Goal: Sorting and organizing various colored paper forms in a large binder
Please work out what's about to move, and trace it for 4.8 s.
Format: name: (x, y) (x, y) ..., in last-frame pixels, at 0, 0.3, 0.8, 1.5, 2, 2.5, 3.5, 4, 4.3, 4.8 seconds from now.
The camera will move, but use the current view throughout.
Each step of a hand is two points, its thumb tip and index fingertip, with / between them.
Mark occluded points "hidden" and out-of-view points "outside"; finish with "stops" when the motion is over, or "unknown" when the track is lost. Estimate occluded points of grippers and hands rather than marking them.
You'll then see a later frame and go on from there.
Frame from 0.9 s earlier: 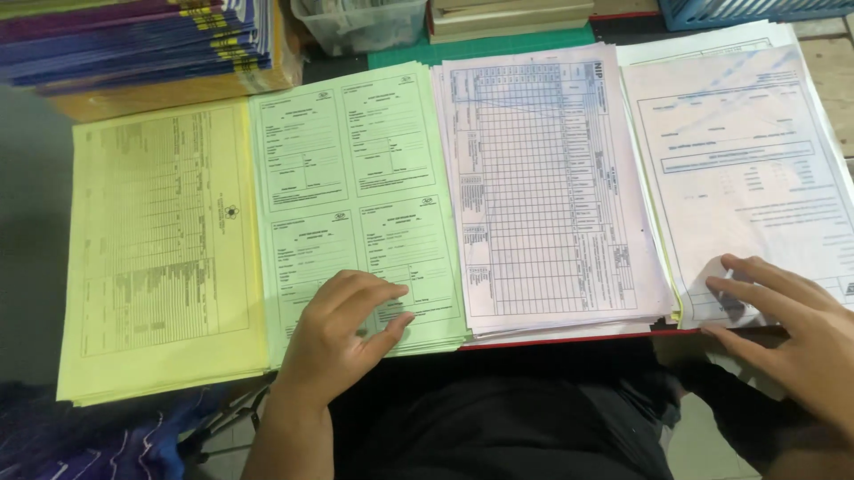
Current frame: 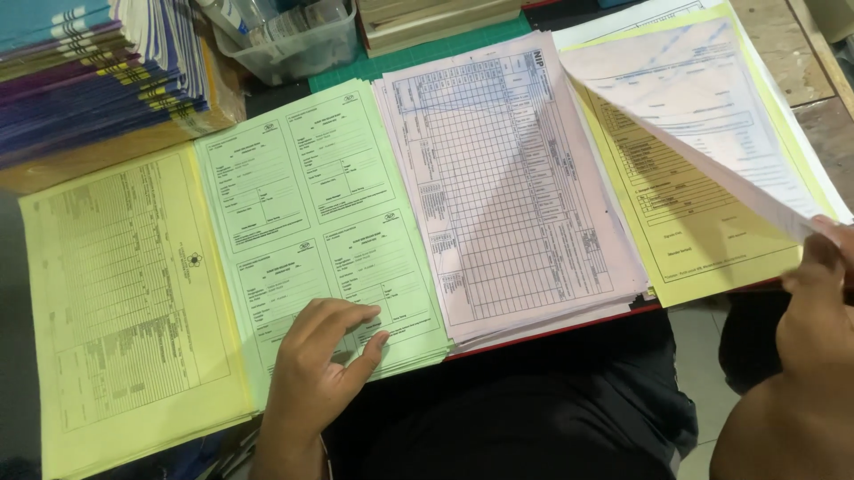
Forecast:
pink form with blue smudges: (707, 136) (664, 145) (621, 154) (536, 178) (524, 175) stops
yellow form sheet: (681, 207) (681, 207) (681, 207) (681, 207) (681, 207) (681, 207) (697, 126) (714, 152) (567, 161) (370, 251)
left hand: (385, 334)/(377, 314) (397, 334)/(391, 315) (412, 325)/(404, 304) (404, 312)/(395, 299) (403, 310)/(394, 299) (402, 309)/(397, 291) (403, 310)/(397, 295) (405, 309)/(398, 290) (408, 303)/(403, 292) (331, 314)/(332, 305)

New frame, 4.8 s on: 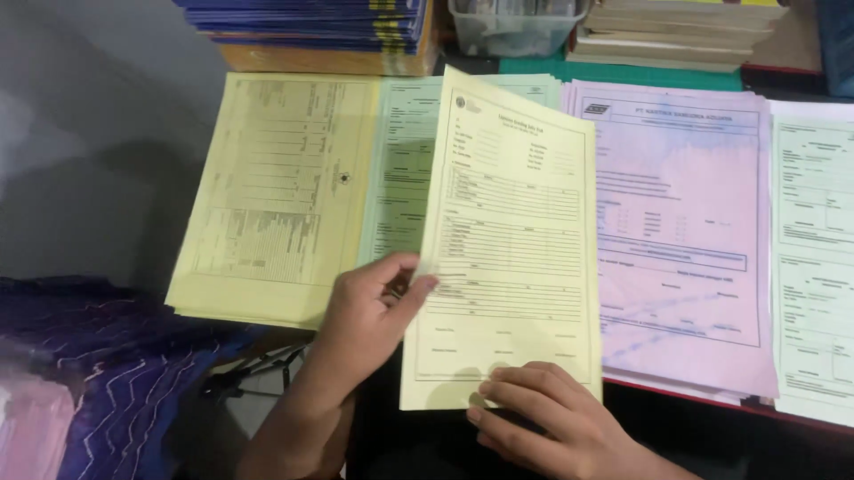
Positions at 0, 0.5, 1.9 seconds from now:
yellow form sheet: (510, 247) (285, 214) (318, 190)
left hand: (437, 287)/(438, 279) (208, 233)/(216, 207) (473, 310)/(482, 276)
right hand: (480, 437)/(474, 412) (582, 341)/(586, 298) (830, 433)/(846, 401)

